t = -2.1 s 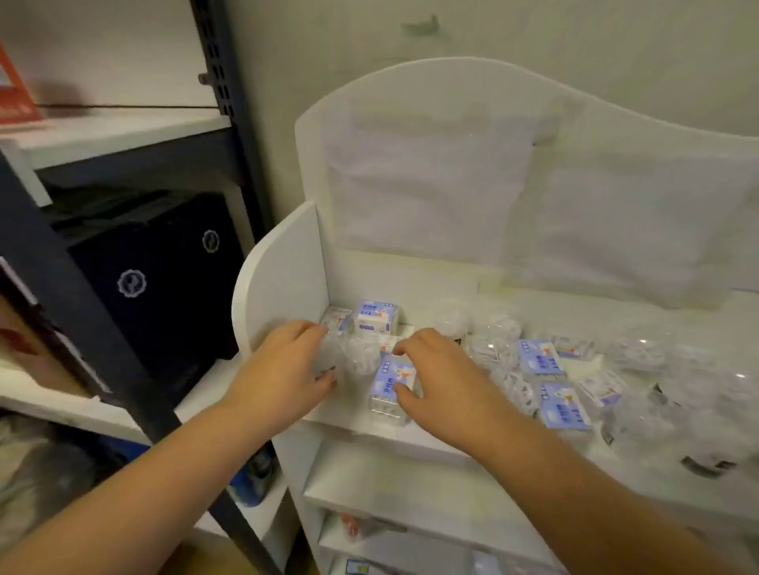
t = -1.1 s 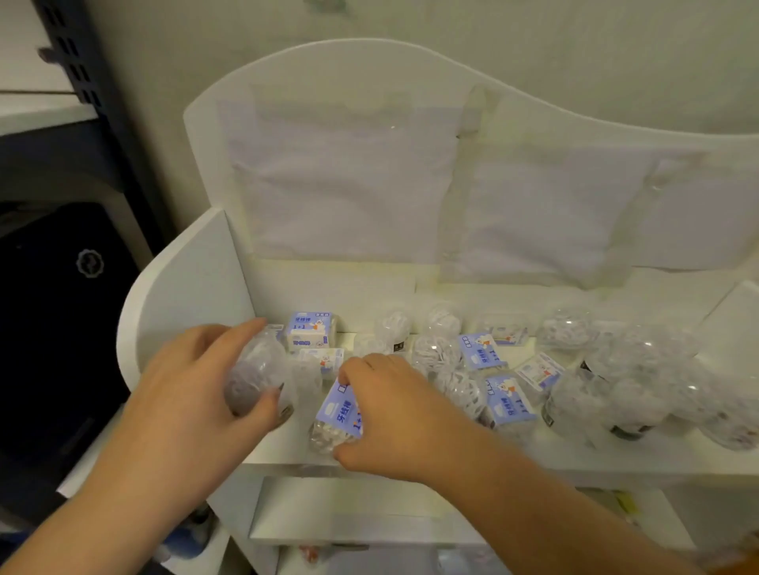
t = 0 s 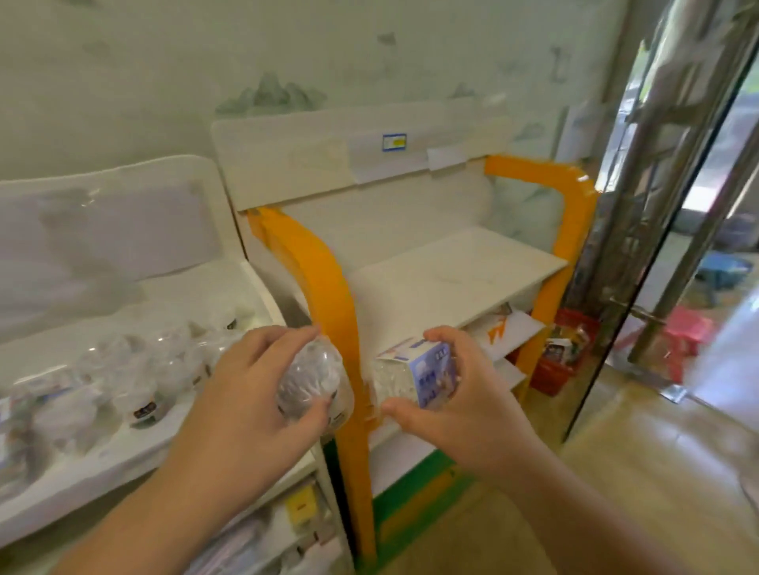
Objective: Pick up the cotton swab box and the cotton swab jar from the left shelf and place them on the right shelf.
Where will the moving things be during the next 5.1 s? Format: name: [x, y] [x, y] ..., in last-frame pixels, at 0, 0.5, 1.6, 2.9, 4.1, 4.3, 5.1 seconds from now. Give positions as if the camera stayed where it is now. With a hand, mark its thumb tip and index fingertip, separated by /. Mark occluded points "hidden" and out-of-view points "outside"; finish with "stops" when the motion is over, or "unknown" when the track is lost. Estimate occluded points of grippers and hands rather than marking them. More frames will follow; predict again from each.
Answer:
clear cotton swab jar with black-marked white label: [315, 384] [452, 302] [423, 256] [402, 251] stops
blue-labelled double-pack swab box: [415, 375] [522, 298] [462, 248] [450, 231] stops
left hand: [331, 402]/[327, 326] [468, 310]/[458, 260] [438, 252]/[421, 230] [422, 234]/[402, 209] [262, 313]/[213, 280] [178, 379]/[133, 334] outside
right hand: [382, 411]/[420, 336] [507, 317]/[542, 262] [463, 249]/[470, 225] [463, 226]/[457, 209] [344, 264]/[334, 233] [275, 299]/[263, 262] [22, 373]/[17, 346]

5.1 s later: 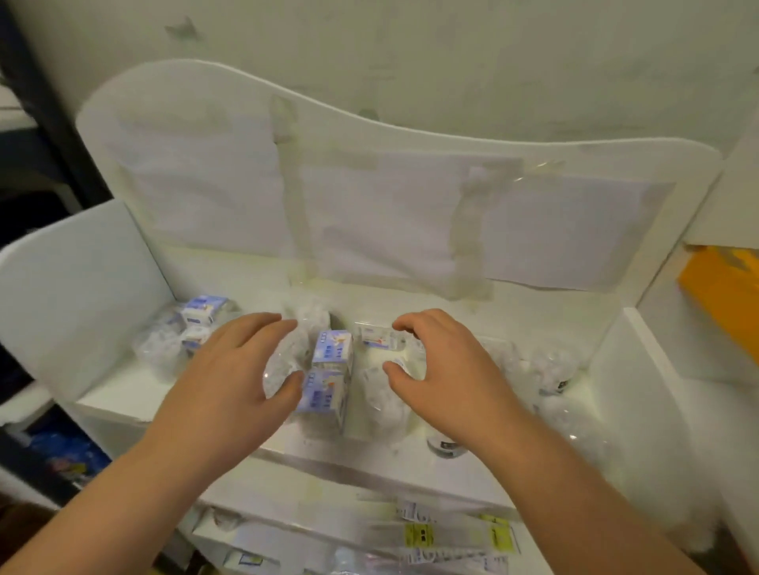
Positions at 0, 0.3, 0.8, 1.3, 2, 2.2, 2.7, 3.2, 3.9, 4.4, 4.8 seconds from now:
small clear cotton swab jar: [160, 347] [160, 347] [160, 347] [162, 345] [184, 285] [251, 300] outside hidden outside outside outside
clear cotton swab jar with yellow-marked white label: hidden [254, 377] [254, 377] [255, 366] [304, 317] [394, 340] outside hidden outside outside outside
left hand: [298, 376]/[293, 320] [225, 341]/[229, 303] [162, 347]/[171, 315] [160, 364]/[169, 319] [195, 302]/[186, 257] [263, 319]/[264, 269] outside unknown
right hand: [386, 361]/[390, 324] [305, 335]/[312, 305] [223, 328]/[235, 302] [204, 369]/[220, 325] [244, 321]/[275, 268] [338, 347]/[386, 283] outside unknown

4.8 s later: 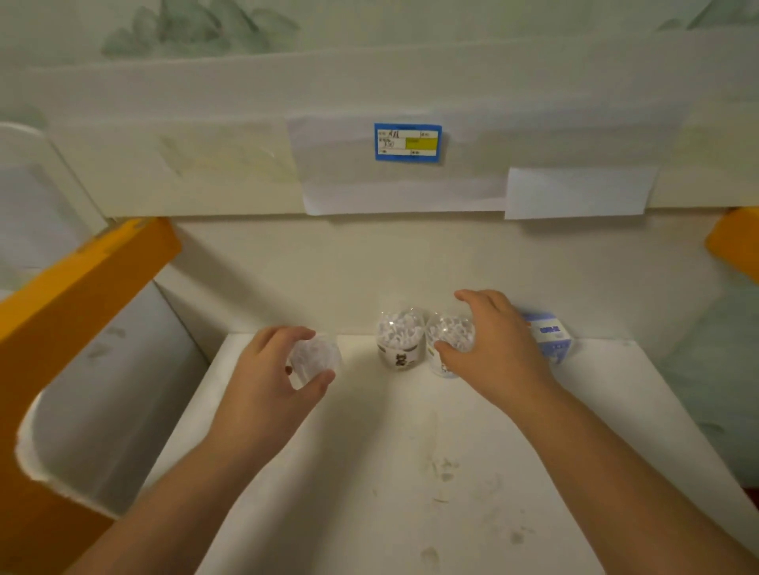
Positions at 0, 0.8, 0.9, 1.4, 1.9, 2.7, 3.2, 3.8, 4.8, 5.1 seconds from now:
small clear cotton swab jar: [313, 360] [281, 326] stops
left hand: [329, 375]/[315, 336] [286, 345]/[265, 306] [282, 352]/[258, 310] [160, 441]/[146, 356] outside outside outside outside outside outside
right hand: [440, 342]/[455, 293] [375, 353]/[377, 315] [371, 351]/[376, 311] [285, 390]/[292, 339] outside outside outside outside outside outside

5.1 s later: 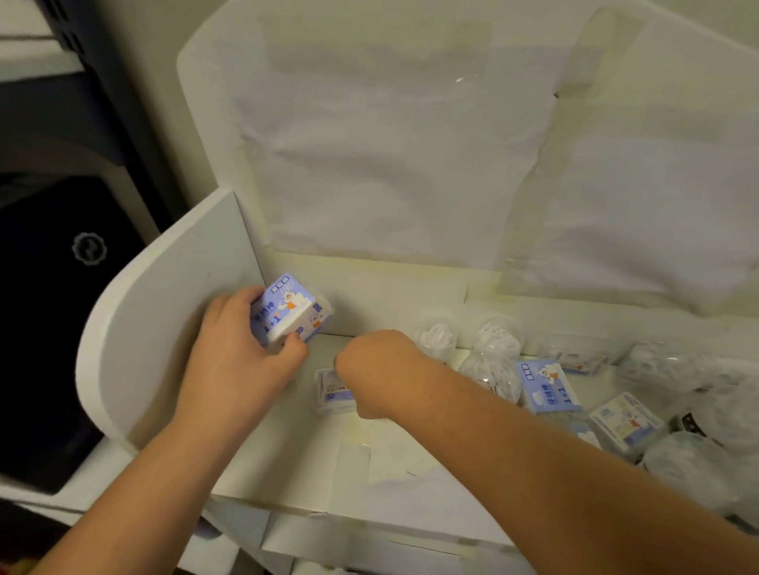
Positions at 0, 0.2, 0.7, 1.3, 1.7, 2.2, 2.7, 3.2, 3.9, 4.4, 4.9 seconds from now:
blue-labelled double-pack swab box: [289, 312] [279, 299] [468, 284] outside hidden hidden outside outside outside outside outside
flat clear swab box with white label: [334, 390] [327, 349] [582, 309] hidden hidden hidden outside outside outside outside outside
left hand: [293, 340]/[276, 295] [284, 322]/[257, 268] [477, 320]/[449, 245] outside unknown
right hand: [358, 391]/[353, 382] [341, 370]/[341, 346] [593, 352]/[612, 322] unknown

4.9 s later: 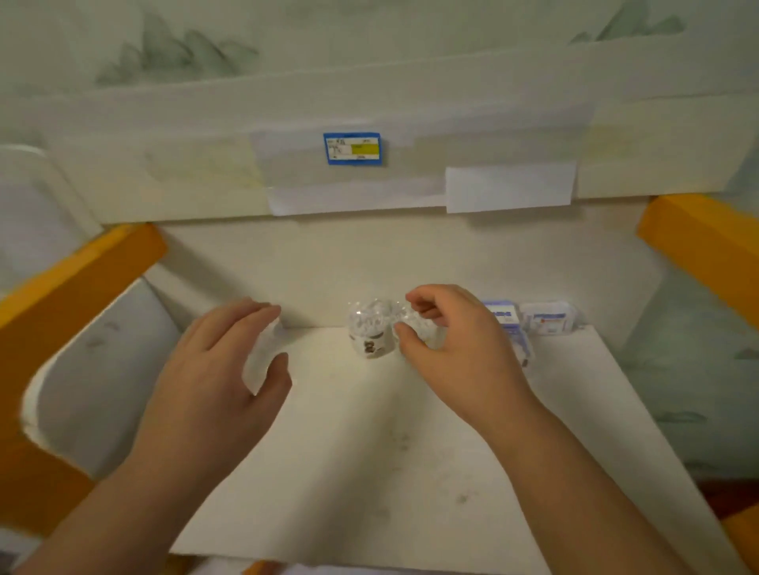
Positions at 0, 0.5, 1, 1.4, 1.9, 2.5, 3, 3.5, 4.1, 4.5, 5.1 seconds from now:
left hand: [280, 364]/[274, 315] outside outside outside outside outside outside outside outside outside outside
right hand: [400, 327]/[404, 301] outside outside outside outside outside outside outside outside outside outside

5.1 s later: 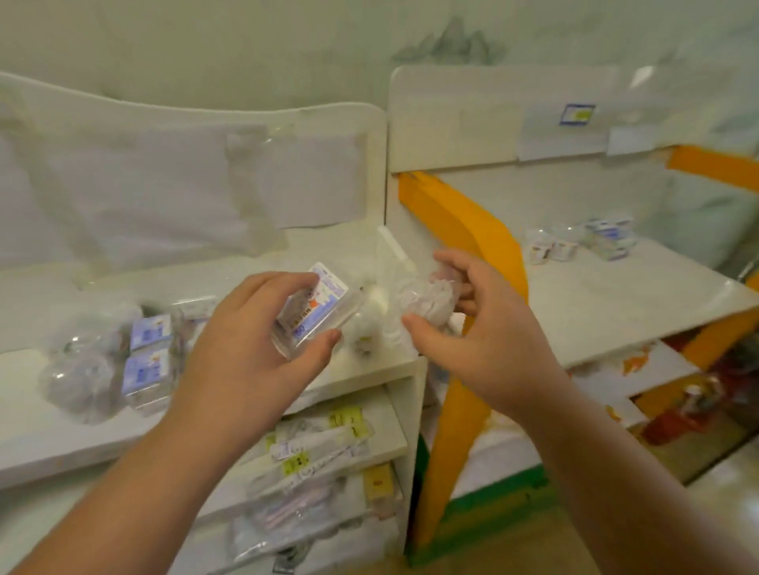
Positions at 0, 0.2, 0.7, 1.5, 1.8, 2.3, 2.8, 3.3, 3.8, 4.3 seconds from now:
flat clear swab box with white label: [317, 308] [477, 308] [666, 287] [563, 248] [549, 246] [565, 233] [674, 196] [648, 225] stops
small clear cotton swab jar: [425, 308] [572, 315] [752, 308] [554, 250] [500, 248] stops
left hand: [334, 338]/[320, 285] [485, 336]/[478, 280] [677, 314]/[667, 259] [570, 248]/[544, 233] [547, 250]/[528, 230] [562, 242]/[551, 222] [676, 205]/[665, 189] [643, 227]/[637, 218] [648, 219]/[646, 208] [613, 218]/[595, 197]
right hand: [402, 321]/[429, 251] [564, 328]/[596, 257] [740, 316]/outside [560, 255]/[553, 230] [511, 249]/[508, 235] [541, 226]/[534, 201] [710, 224]/[710, 204] [730, 238]/[725, 217] [714, 226]/[711, 208] [645, 210]/[638, 193]

